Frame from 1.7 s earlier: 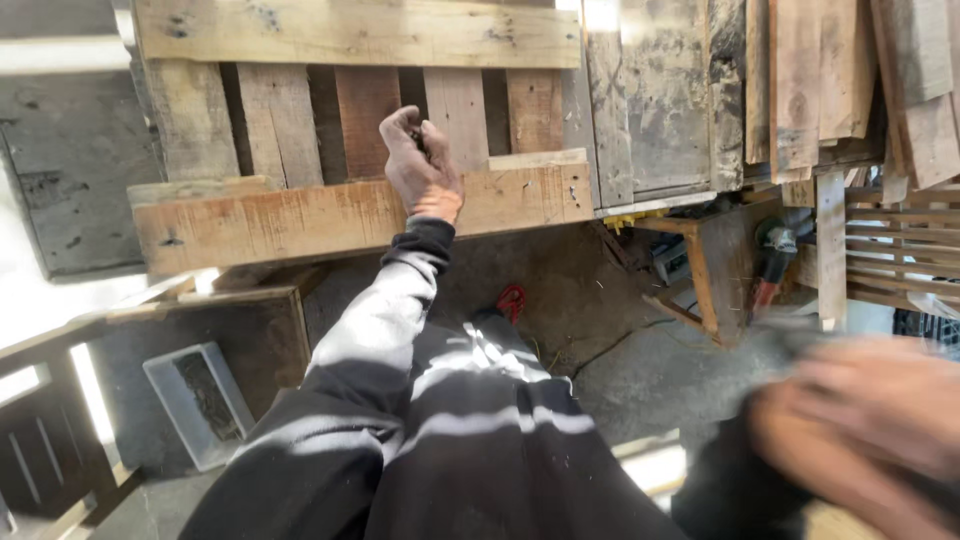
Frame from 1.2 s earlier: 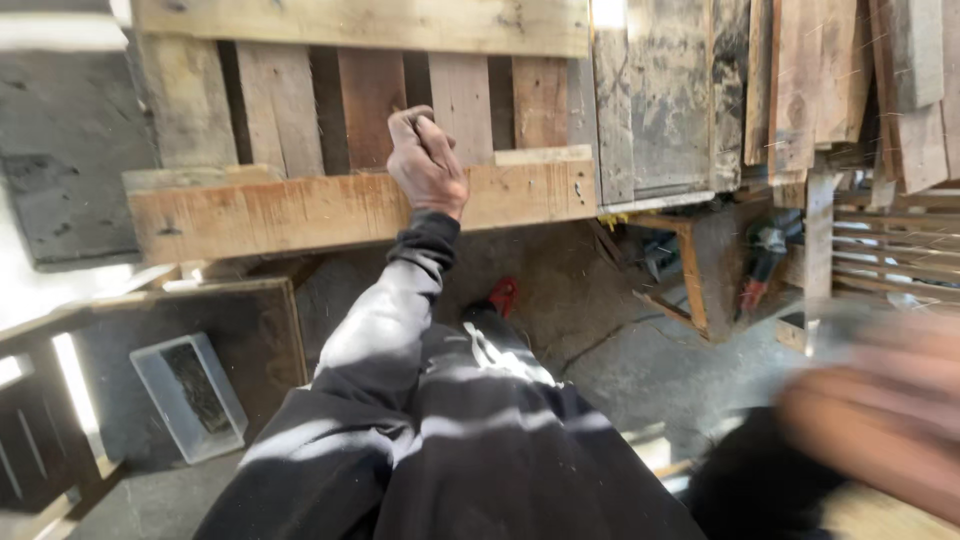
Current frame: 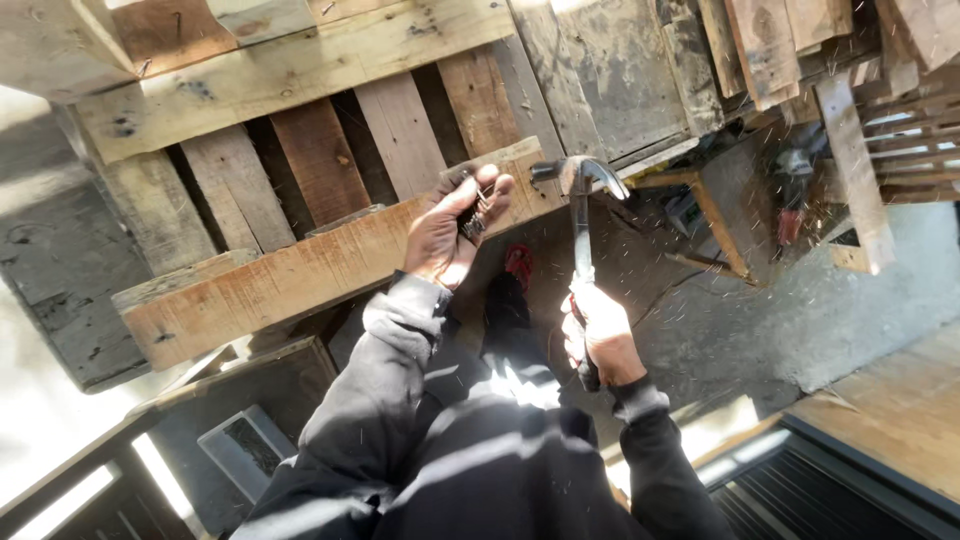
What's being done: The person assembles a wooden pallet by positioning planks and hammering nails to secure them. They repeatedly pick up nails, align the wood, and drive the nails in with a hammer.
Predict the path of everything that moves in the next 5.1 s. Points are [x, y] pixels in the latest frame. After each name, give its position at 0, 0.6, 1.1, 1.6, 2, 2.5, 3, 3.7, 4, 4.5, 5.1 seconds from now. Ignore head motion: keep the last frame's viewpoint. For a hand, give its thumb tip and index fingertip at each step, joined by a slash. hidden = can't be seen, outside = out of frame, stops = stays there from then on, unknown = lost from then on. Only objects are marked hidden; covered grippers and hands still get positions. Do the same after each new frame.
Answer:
claw hammer with black grip: [582, 252] [573, 264] [575, 262] [587, 269] [580, 269] [608, 248] [722, 163] [756, 158] [770, 156] [720, 145] [625, 253]
handful of nails: [477, 214] [492, 204] [465, 197] [472, 186] [493, 176] [497, 178] [414, 131] [418, 129] [417, 125] [416, 120] [435, 119]
left hand: [469, 184]/[479, 173] [484, 182]/[484, 181] [495, 188]/[495, 182] [505, 184]/[506, 177] [512, 174]/[512, 161] [511, 167]/[511, 156] [414, 121]/[412, 111] [420, 121]/[422, 119] [416, 117]/[417, 112] [417, 110]/[416, 106] [441, 108]/[442, 105]
right hand: [580, 298]/[569, 318] [587, 318]/[580, 323] [585, 309]/[578, 320] [589, 315]/[582, 325] [581, 313]/[579, 327] [623, 299]/[609, 307] [700, 281]/[684, 294] outside/[936, 309] [733, 264]/[713, 268] [696, 247]/[667, 256] [606, 288]/[598, 299]

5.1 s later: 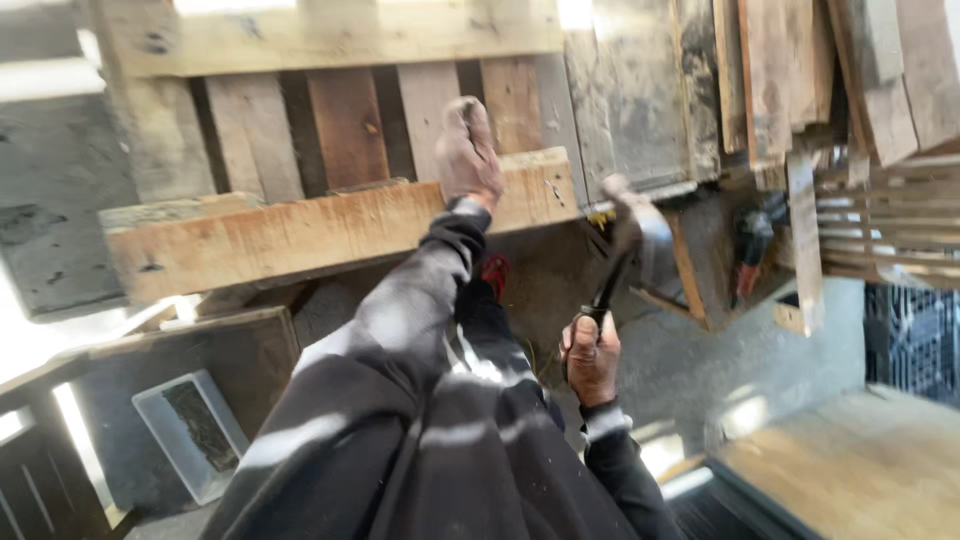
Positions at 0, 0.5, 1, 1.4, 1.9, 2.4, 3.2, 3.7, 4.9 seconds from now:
claw hammer with black grip: [612, 278] [447, 215] [356, 254] [359, 270] [301, 260] [340, 266] [292, 346] [285, 347] [328, 242]
handful of nails: [468, 120] [291, 264] [101, 261] [126, 246] [152, 237] [104, 247] hidden hidden hidden
left hand: [477, 111]/[476, 109] [275, 247]/[286, 240] [105, 235]/[108, 232] [131, 220]/[122, 214] [166, 216]/[152, 209] [136, 224]/[126, 212] [175, 222]/[138, 218] [175, 221]/[128, 215] [166, 219]/[156, 233]
right hand: [591, 307]/[580, 316] [462, 280]/[462, 278] [375, 315]/[388, 307] [365, 323]/[376, 323] [299, 326]/[318, 327] [351, 338]/[372, 335] [352, 328]/[337, 286] [337, 328]/[322, 287] [360, 290]/[376, 283]

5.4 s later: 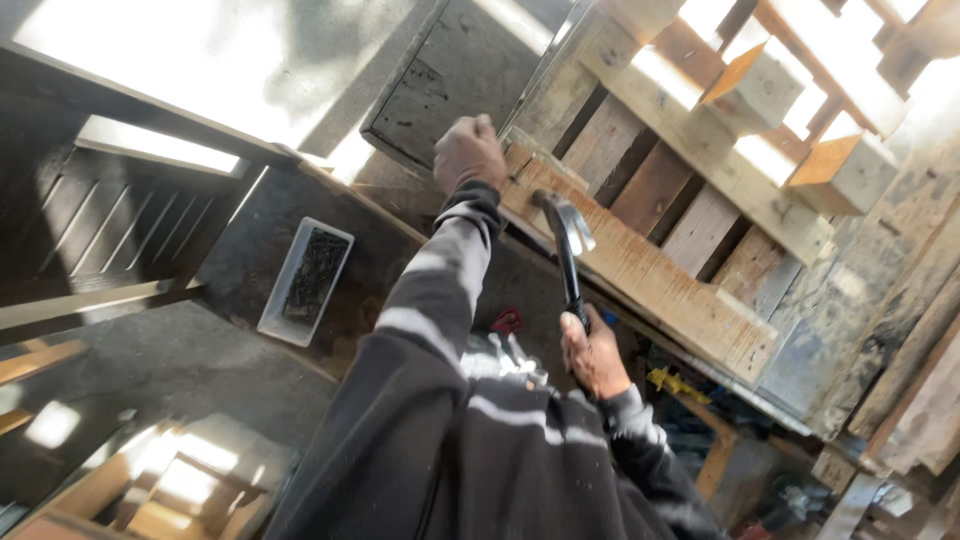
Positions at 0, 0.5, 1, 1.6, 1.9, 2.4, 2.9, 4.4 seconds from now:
claw hammer with black grip: [569, 270] [660, 213] [600, 241] [576, 217] [774, 292] [614, 325] [601, 338] [588, 317]
handful of nails: hidden hidden hidden hidden hidden [470, 188] [500, 223] hidden
left hand: [476, 110]/[476, 127] [463, 116]/[461, 123] [455, 117]/[451, 127] [460, 128]/[447, 132] [453, 128]/[448, 129] [464, 153]/[479, 144] [502, 187]/[508, 191] [509, 119]/[504, 105]
right hand: [564, 319]/[565, 323] [638, 288]/[631, 295] [625, 269]/[612, 275] [593, 274]/[587, 285] [657, 314]/[638, 286] [584, 357]/[575, 358] [576, 363]/[566, 366] [587, 369]/[578, 384]

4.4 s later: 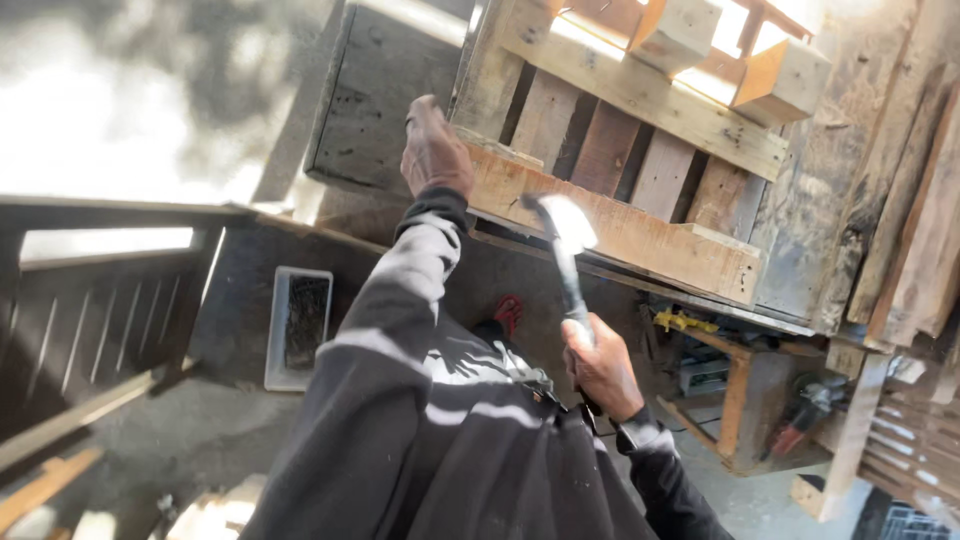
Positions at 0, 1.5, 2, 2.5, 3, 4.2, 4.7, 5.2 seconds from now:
claw hammer with black grip: [570, 282] [557, 263] [693, 288] [663, 326] [633, 310] [643, 312] [682, 309] [684, 307]
handful of nails: hidden hidden [408, 132] [554, 244] [568, 270] [596, 227] [574, 155] [586, 148]
left hand: [439, 108]/[429, 96] [429, 112]/[415, 107] [404, 98]/[417, 98] [559, 211]/[568, 223] [567, 249]/[574, 248] [619, 240]/[625, 230] [582, 148]/[580, 136] [598, 139]/[590, 140]
right hand: [583, 333]/[579, 348] [561, 318]/[561, 323] [649, 335]/[626, 331] [641, 363]/[619, 372] [620, 355]/[613, 368] [636, 363]/[615, 372] [681, 357]/[659, 363] [695, 363]/[673, 364]

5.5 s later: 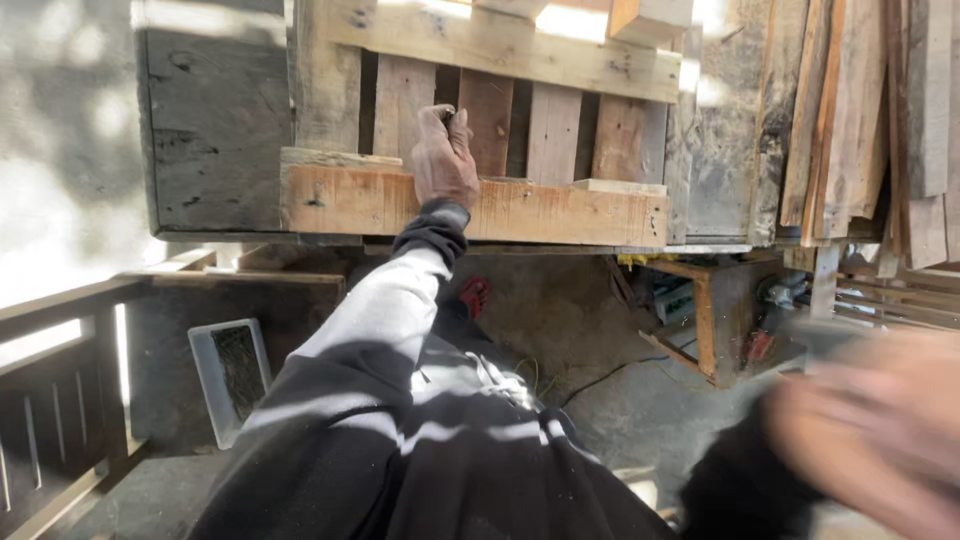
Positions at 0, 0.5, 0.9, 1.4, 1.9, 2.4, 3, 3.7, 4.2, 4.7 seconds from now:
claw hammer with black grip: [885, 405] [878, 422] [578, 278] [557, 304] [536, 308] [603, 317] [556, 299] [847, 424] [755, 376] [544, 304]
handful of nails: [447, 120] [453, 124] [442, 122] [445, 199] [467, 227] [429, 152] [440, 152] [435, 148] stops
left hand: [462, 112]/[451, 113] [470, 111]/[457, 122] [474, 110]/[461, 123] [474, 205]/[472, 197] [491, 234]/[492, 220] [443, 143]/[444, 132] [443, 137]/[446, 124] [439, 140]/[442, 124] [427, 141]/[435, 127] [436, 146]/[434, 126]
right hand: [891, 430]/[823, 388] [860, 404]/[802, 375] [566, 314]/[555, 323] [533, 346]/[528, 348] [521, 363]/[518, 373] [559, 374]/[551, 372] [556, 346]/[554, 347] [837, 463]/[821, 434] [687, 408]/[649, 367] [537, 337]/[529, 351]

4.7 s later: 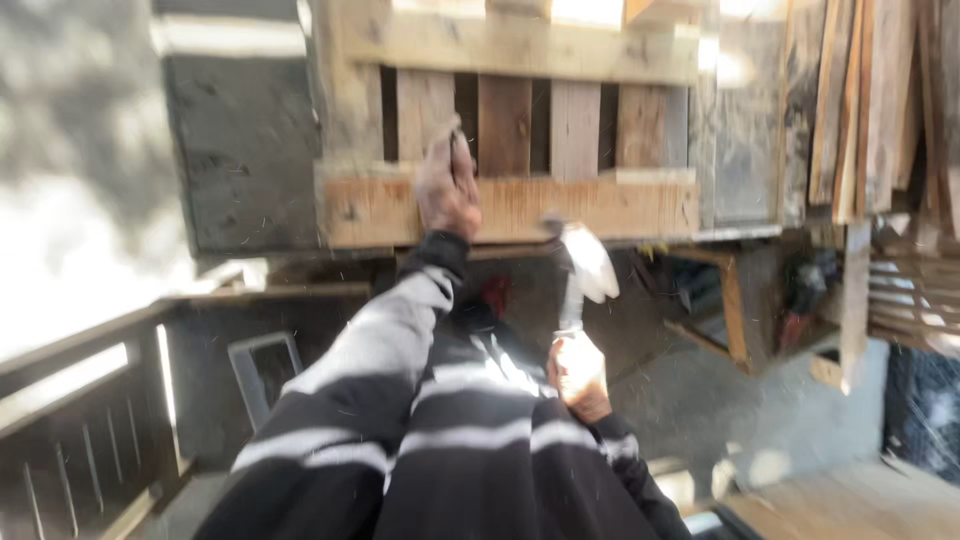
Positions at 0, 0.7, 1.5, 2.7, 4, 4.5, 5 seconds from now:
claw hammer with black grip: [573, 297] [561, 281] [632, 232] [576, 159] stops
handful of nails: [454, 145] [434, 155] [388, 177] hidden hidden hidden hidden
pale yellowish wooden plank: [519, 50] [519, 50] [519, 50] [506, 37] outside outside outside
left hand: [458, 145]/[455, 124] [444, 146]/[442, 137] [398, 153]/[396, 160] [249, 31]/[246, 53] outside outside [486, 54]/[476, 69]
right hand: [570, 331]/[562, 346] [558, 336]/[547, 345] [668, 282]/[672, 272] [709, 77]/[716, 61] [553, 173]/[538, 171] [546, 127]/[537, 121] outside

